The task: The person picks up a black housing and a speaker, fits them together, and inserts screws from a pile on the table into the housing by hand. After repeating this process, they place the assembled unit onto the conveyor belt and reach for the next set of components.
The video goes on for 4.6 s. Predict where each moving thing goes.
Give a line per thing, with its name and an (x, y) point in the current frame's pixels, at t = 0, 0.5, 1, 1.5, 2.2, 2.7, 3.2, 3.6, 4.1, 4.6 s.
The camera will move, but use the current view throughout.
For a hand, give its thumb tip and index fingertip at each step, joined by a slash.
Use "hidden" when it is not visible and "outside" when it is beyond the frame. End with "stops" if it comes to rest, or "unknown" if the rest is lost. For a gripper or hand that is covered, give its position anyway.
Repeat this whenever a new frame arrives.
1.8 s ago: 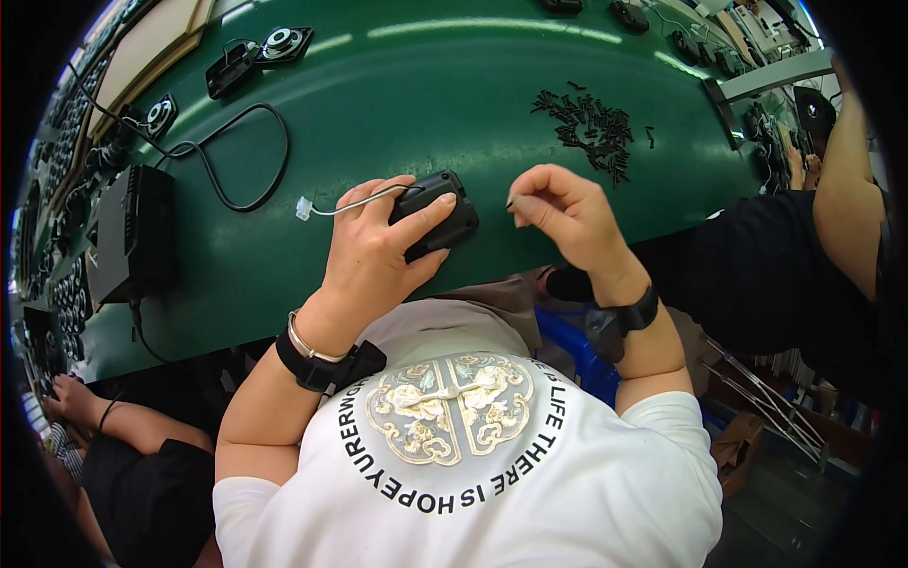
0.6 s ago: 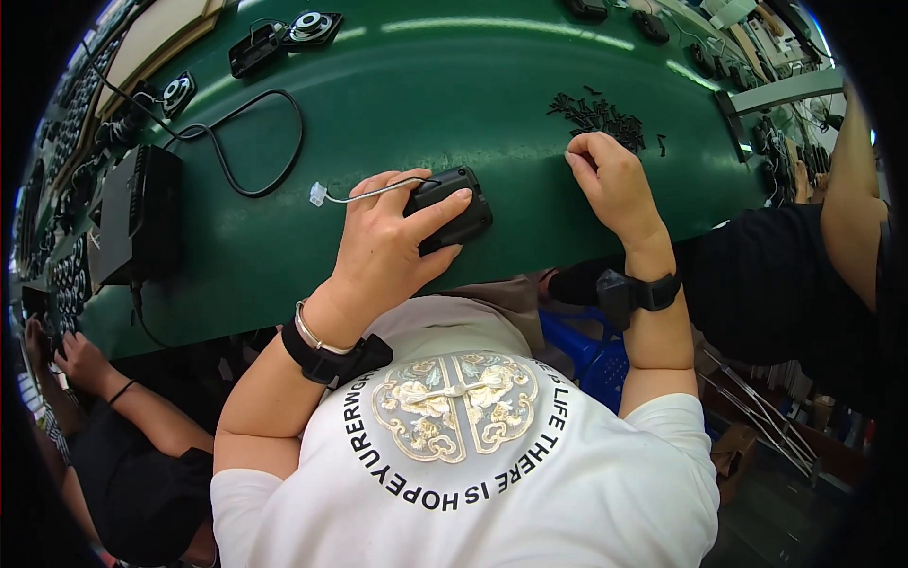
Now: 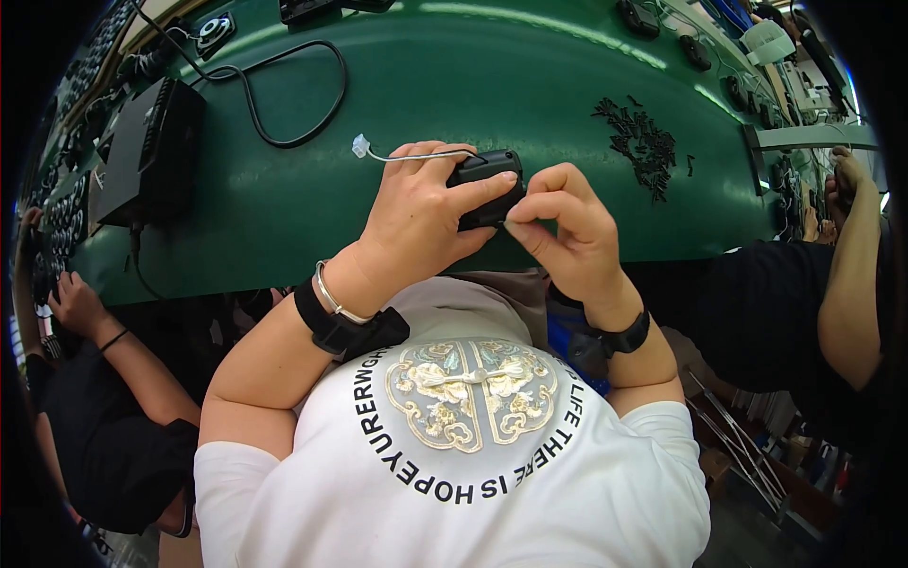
black speaker housing with white wire: (482, 189) (484, 189) (487, 189) (482, 194) (495, 188) (489, 186) (485, 171) outside outside outside
small black screw: hidden hidden (607, 143) (461, 168) (465, 162) (460, 164) hidden hidden hidden hidden
left hand: (477, 226)/(510, 180) (472, 228)/(510, 180) (472, 226)/(505, 182) (477, 230)/(495, 193) (485, 230)/(503, 195) (483, 232)/(502, 195) (471, 207)/(505, 161) outside outside outside
right hand: (515, 218)/(519, 209) (493, 218)/(501, 208) (615, 145)/(617, 139) (478, 179)/(472, 170) (478, 168)/(476, 158) (474, 166)/(469, 154) (579, 175)/(579, 158) (589, 210)/(593, 207) (584, 226)/(590, 223) (599, 199)/(603, 198)

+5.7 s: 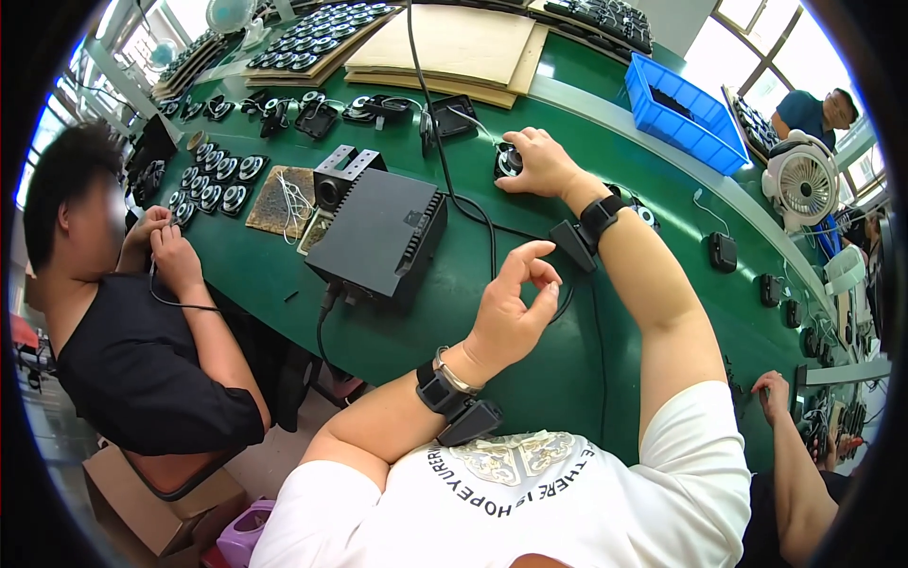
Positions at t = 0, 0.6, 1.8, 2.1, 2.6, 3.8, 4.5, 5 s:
black speaker housing with white wire: (451, 118) (543, 188) (596, 317) (619, 342) (660, 352) (619, 378) (614, 390) (613, 394)
round silver speaker in black frame: (509, 160) (597, 302) (627, 422) (627, 422) (627, 422) hidden hidden hidden
left hand: (553, 291)/(553, 249) (557, 224)/(528, 168) (617, 311)/(646, 315) (629, 325)/(654, 320) (675, 358)/(686, 346) (625, 368)/(629, 355) (592, 413)/(640, 350) (588, 411)/(640, 352)
right hand: (501, 182)/(503, 134) (574, 323)/(578, 265) (614, 410)/(657, 362) (618, 397)/(665, 347) (646, 399)/(692, 347) (605, 407)/(639, 362) (612, 422)/(636, 373) (613, 426)/(631, 378)

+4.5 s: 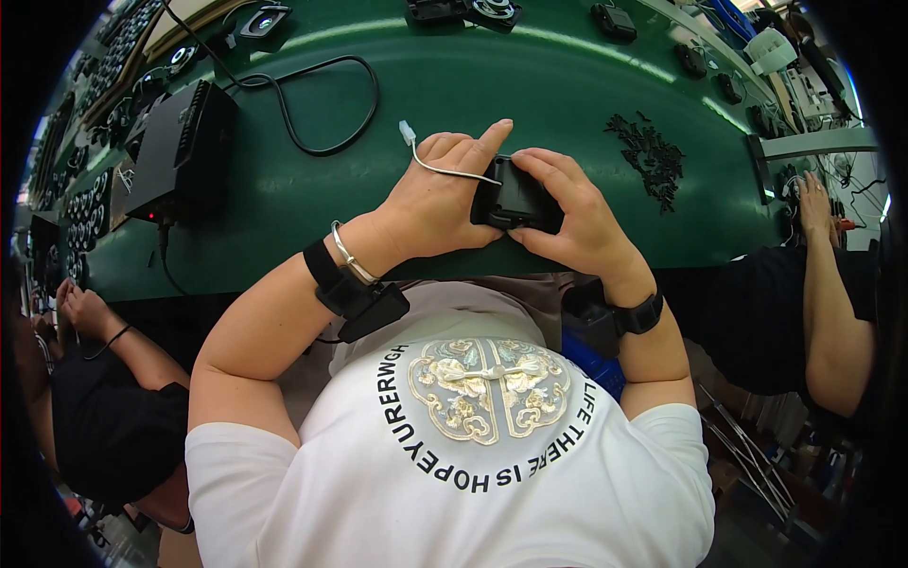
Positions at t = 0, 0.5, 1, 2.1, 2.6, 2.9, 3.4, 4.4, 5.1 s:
black speaker housing with white wire: (516, 196) (516, 198) (516, 195) (486, 199) (490, 201) stops
small black screw: hidden hidden hidden hidden (575, 113) (575, 113) (575, 113) (508, 170) hidden
left hand: (491, 228)/(507, 124) (484, 228)/(508, 127) (483, 240)/(492, 171) (470, 235)/(503, 196) (474, 238)/(509, 198) (481, 239)/(515, 200) stops
right hand: (522, 230)/(518, 156) (526, 236)/(514, 164) (512, 234)/(518, 164) (536, 145)/(539, 136) (601, 130)/(605, 125) (575, 131)/(582, 122) (601, 158)/(602, 144) (526, 170)/(526, 161) (586, 149)/(590, 145)

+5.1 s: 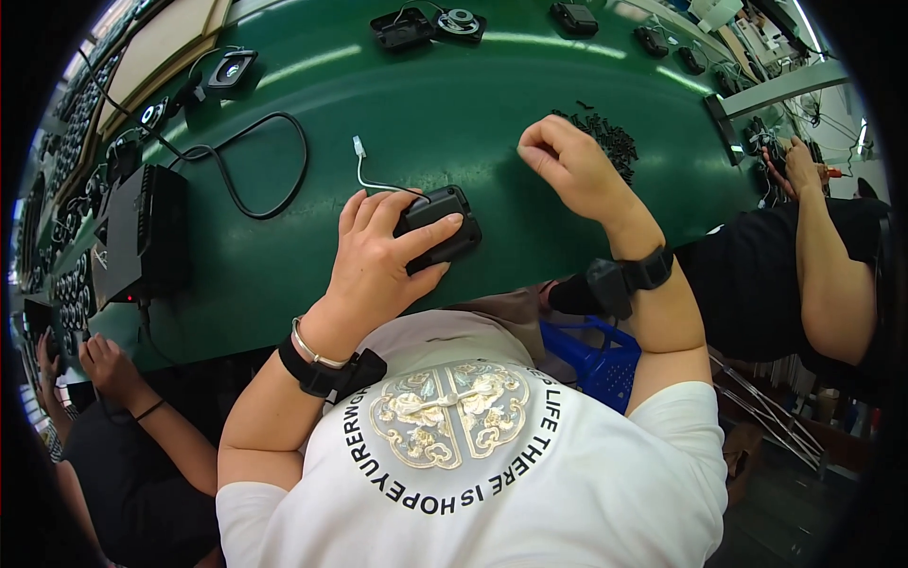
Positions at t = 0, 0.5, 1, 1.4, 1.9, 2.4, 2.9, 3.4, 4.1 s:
small black screw: (519, 148) (476, 231) (472, 233) hidden hidden hidden hidden hidden hidden
small black screw: hidden hidden hidden hidden (560, 143) (439, 197) (404, 207) hidden hidden
small black screw: hidden hidden hidden hidden hidden hidden hidden (555, 112) (454, 255)
right hand: (527, 150)/(531, 144) (485, 232)/(492, 227) (480, 234)/(488, 225) (556, 155)/(560, 146) (564, 145)/(568, 139) (453, 193)/(452, 186) (418, 200)/(415, 194) (560, 110)/(560, 104) (465, 247)/(463, 241)

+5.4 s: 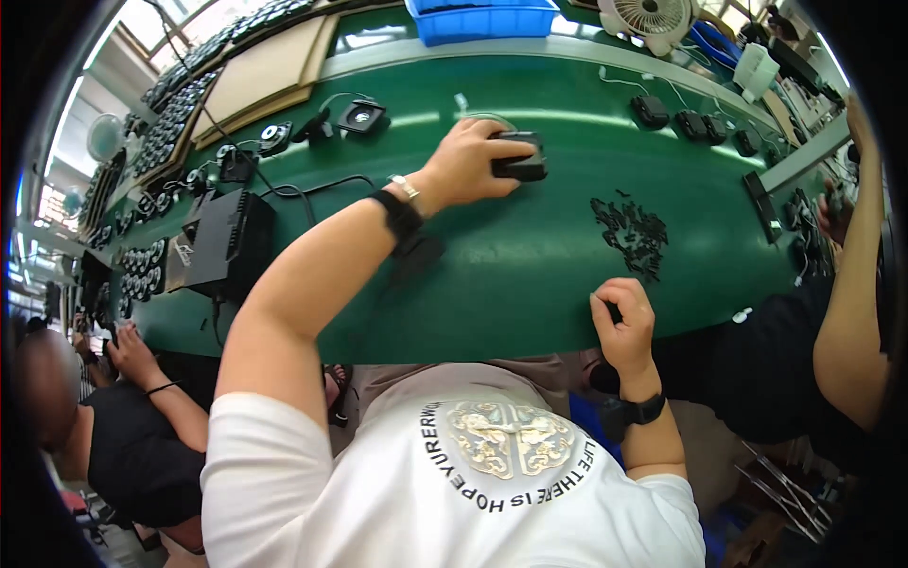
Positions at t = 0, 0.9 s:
black speaker housing with white wire: (516, 156) (538, 107)
left hand: (506, 183)/(527, 150) (554, 118)/(548, 97)

